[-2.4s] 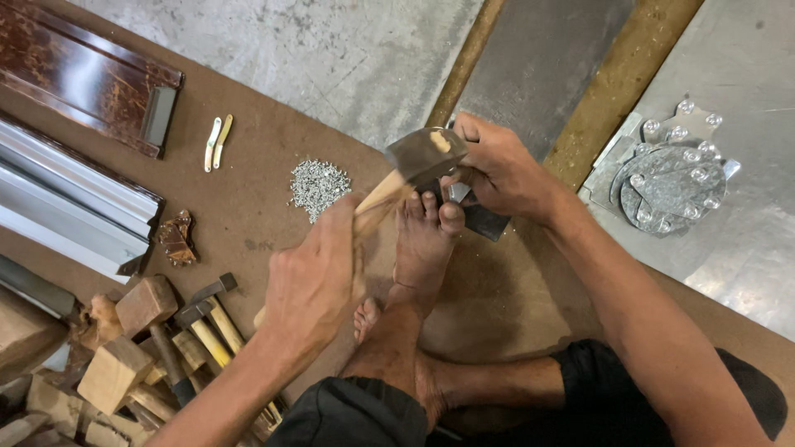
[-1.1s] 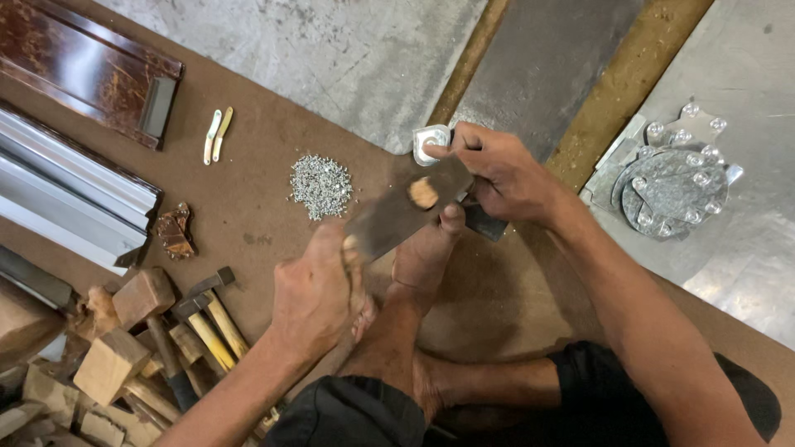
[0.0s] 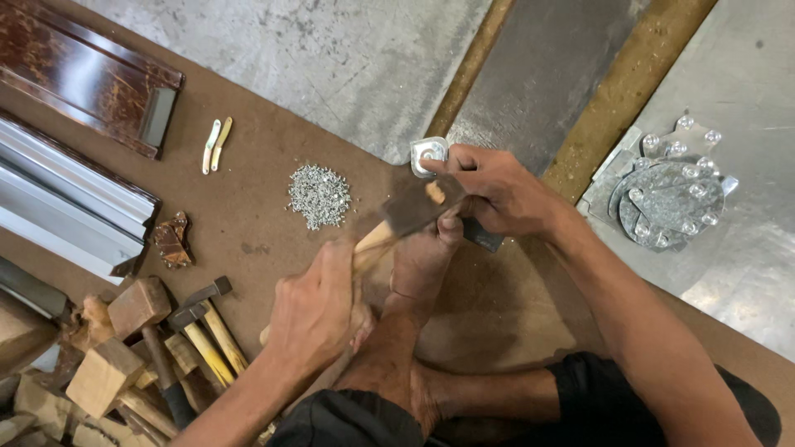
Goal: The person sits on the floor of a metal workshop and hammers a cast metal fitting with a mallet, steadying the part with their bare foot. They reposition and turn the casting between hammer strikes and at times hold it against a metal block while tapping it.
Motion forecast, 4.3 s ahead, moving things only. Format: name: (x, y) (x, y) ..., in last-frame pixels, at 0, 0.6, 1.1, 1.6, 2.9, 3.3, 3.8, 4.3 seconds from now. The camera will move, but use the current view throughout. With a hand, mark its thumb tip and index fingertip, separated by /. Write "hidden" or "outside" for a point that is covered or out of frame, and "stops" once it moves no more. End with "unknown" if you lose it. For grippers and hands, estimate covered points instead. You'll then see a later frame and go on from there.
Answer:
wooden-handled steel hammer: (379, 238) (344, 254) (342, 251) (340, 249) (348, 242) (411, 191) stops
dark steel punch: hidden (480, 153) (475, 120) (509, 139) (473, 160) hidden hidden hidden
bell-shaped silver fitting: (435, 163) (444, 173) (449, 166) (467, 179) (455, 191) stops
left hand: (355, 275)/(352, 247) (373, 262)/(371, 235) (393, 221)/(397, 206) (421, 199)/(426, 189) (353, 265)/(338, 234) (383, 222)/(386, 193) (382, 214)/(386, 187) (384, 210)/(389, 171)
right hand: (452, 200)/(438, 193) (464, 172)/(456, 171) (454, 146)/(462, 123) (473, 150)/(495, 135) (472, 165)/(465, 161) (483, 165)/(474, 146) (474, 166)/(476, 155) (471, 164)/(473, 154)

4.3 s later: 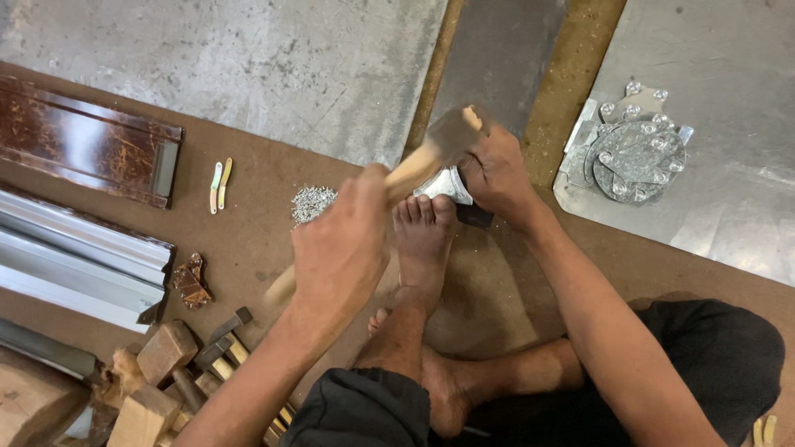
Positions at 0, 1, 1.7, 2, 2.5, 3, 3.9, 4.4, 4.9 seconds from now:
wooden-handled steel hammer: (404, 178) (385, 217) (397, 200) (392, 249) (337, 274) (345, 286) (359, 310) stops
dark steel punch: hidden hidden hidden hidden (524, 104) (523, 151) outside (702, 203) (630, 152)
bell-shaped silver fitting: (446, 183) hidden (452, 187) (451, 179) (449, 166) (462, 187) outside outside outside
diamond-shaped silver plate: hidden hidden hidden hidden hidden hidden (645, 166) (645, 166) (624, 154)
left hand: (381, 198)/(379, 162) (361, 238)/(357, 198) (365, 237)/(366, 208) (379, 249)/(349, 216) (439, 201)/(438, 176) (421, 226)/(433, 201) (468, 263)/(486, 241) (450, 211)/(455, 191) (460, 214)/(472, 181)
right hand: (451, 155)/(452, 146) (446, 172)/(431, 149) (445, 169)/(428, 152) (445, 191)/(441, 164) (504, 111)/(503, 110) (477, 158)/(491, 159) outside (703, 210)/(691, 170) (610, 174)/(631, 146)

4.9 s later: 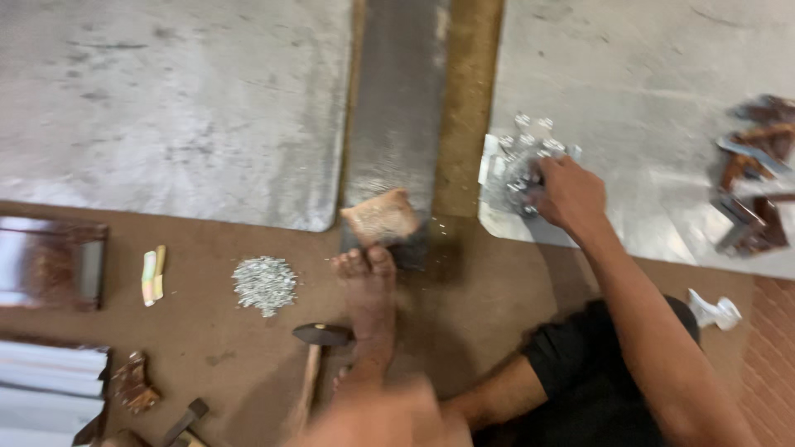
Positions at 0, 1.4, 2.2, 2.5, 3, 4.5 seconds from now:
wooden-handled steel hammer: (312, 370) (312, 370) (312, 370) (316, 348) (303, 364) (314, 263)
dark steel punch: (535, 174) (420, 176) (386, 191) (384, 192) (384, 190) hidden
diamond-shaped silver plate: (527, 178) (385, 220) (376, 227) (375, 226) (374, 224) (379, 243)
copper-coloured backing block: (381, 217) (381, 217) (342, 230) stops
left hand: (394, 260)/(397, 228) (355, 239)/(356, 214) (349, 227)/(344, 201) (379, 242)/(367, 217) (379, 228)/(368, 219) (266, 317)/(255, 291)
right hand: (525, 195)/(535, 169) (395, 193)/(391, 184) (370, 207)/(368, 189) (367, 208)/(366, 189) (369, 206)/(369, 185) (368, 226)/(359, 206)

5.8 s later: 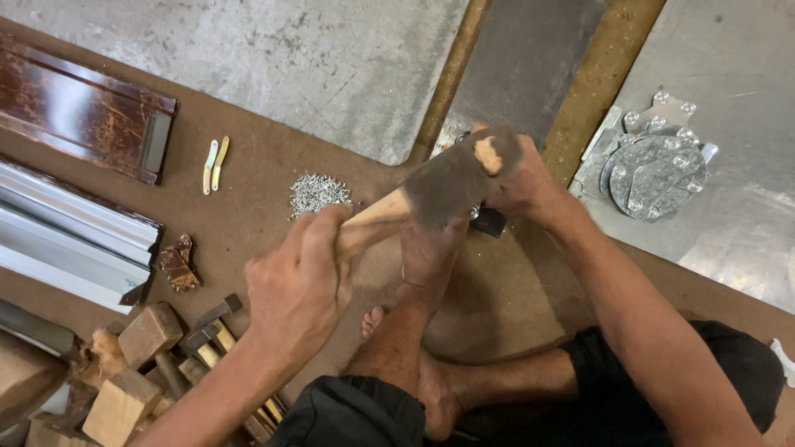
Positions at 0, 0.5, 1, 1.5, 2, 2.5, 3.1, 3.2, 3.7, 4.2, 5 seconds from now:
wooden-handled steel hammer: (385, 215) (388, 208) (386, 192) (385, 190) (386, 185) (382, 177) (386, 189) (389, 187) (388, 187) (389, 177) (345, 297)
diamond-shaped silver plate: (473, 211) (473, 202) (468, 196) (466, 193) (467, 192) (468, 182) (466, 189) (467, 188) (466, 188) (468, 185) (469, 176)
left hand: (349, 244)/(342, 202) (340, 251)/(347, 203) (342, 241)/(343, 204) (341, 236)/(344, 198) (342, 236)/(344, 199) (342, 230)/(335, 189) (344, 229)/(344, 191) (344, 237)/(348, 194) (345, 236)/(348, 192) (348, 232)/(349, 186) (466, 188)/(466, 173)
right hand: (452, 178)/(456, 162) (461, 166)/(459, 157) (454, 172)/(457, 159) (456, 170)/(461, 153) (453, 165)/(459, 146) (462, 146)/(469, 132) (461, 155)/(456, 145) (459, 161)/(456, 143) (459, 158)/(459, 138) (455, 154)/(461, 128) (488, 125)/(486, 104)

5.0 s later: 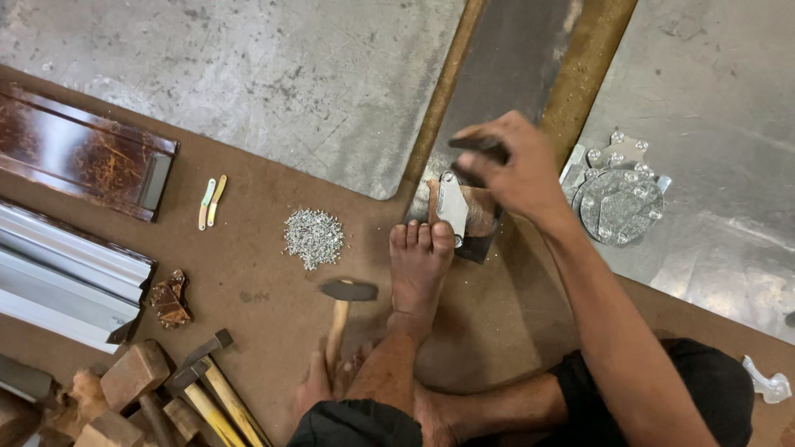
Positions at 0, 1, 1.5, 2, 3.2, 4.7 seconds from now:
wooden-handled steel hammer: (338, 325) (339, 294) (350, 320) (325, 322) (381, 235) (384, 229)
dark steel punch: (479, 147) (499, 143) (448, 182) (441, 192) (449, 203) hidden
diamond-shaped silver plate: (452, 207) (445, 199) (437, 210) (435, 210) (433, 213) (440, 214)
left hand: (450, 219)/(449, 205) (428, 228)/(429, 209) (435, 210)/(419, 198) (442, 204)/(428, 187) (348, 287)/(346, 240) (345, 277)/(342, 236)
right hand: (467, 163)/(465, 144) (490, 153)/(490, 151) (447, 182)/(443, 174) (440, 188)/(438, 177) (453, 198)/(443, 194) (448, 195)/(445, 181)

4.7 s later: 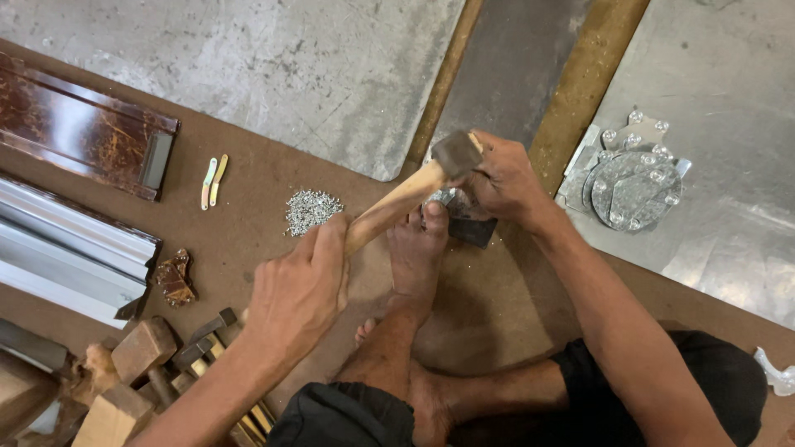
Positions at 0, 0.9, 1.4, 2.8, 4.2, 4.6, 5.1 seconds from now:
wooden-handled steel hammer: (385, 211) (385, 201) (387, 196) (388, 212) (344, 298) (327, 276) (327, 276)
dark steel punch: hidden hidden hidden hidden (469, 151) (510, 305) (509, 328)
diamond-shaped silver plate: (443, 196) (439, 192) (441, 189) (446, 200) (444, 184) (450, 217) (457, 238)
left hand: (343, 260)/(340, 218) (340, 248)/(343, 204) (344, 246)/(346, 198) (342, 255)/(336, 214) (439, 192)/(437, 181) (395, 213)/(426, 214) (417, 226)/(447, 197)
right hand: (452, 177)/(449, 162) (455, 166)/(457, 157) (450, 163)/(457, 149) (462, 166)/(452, 153) (451, 171)/(461, 149) (480, 252)/(484, 252) (477, 277)/(489, 289)

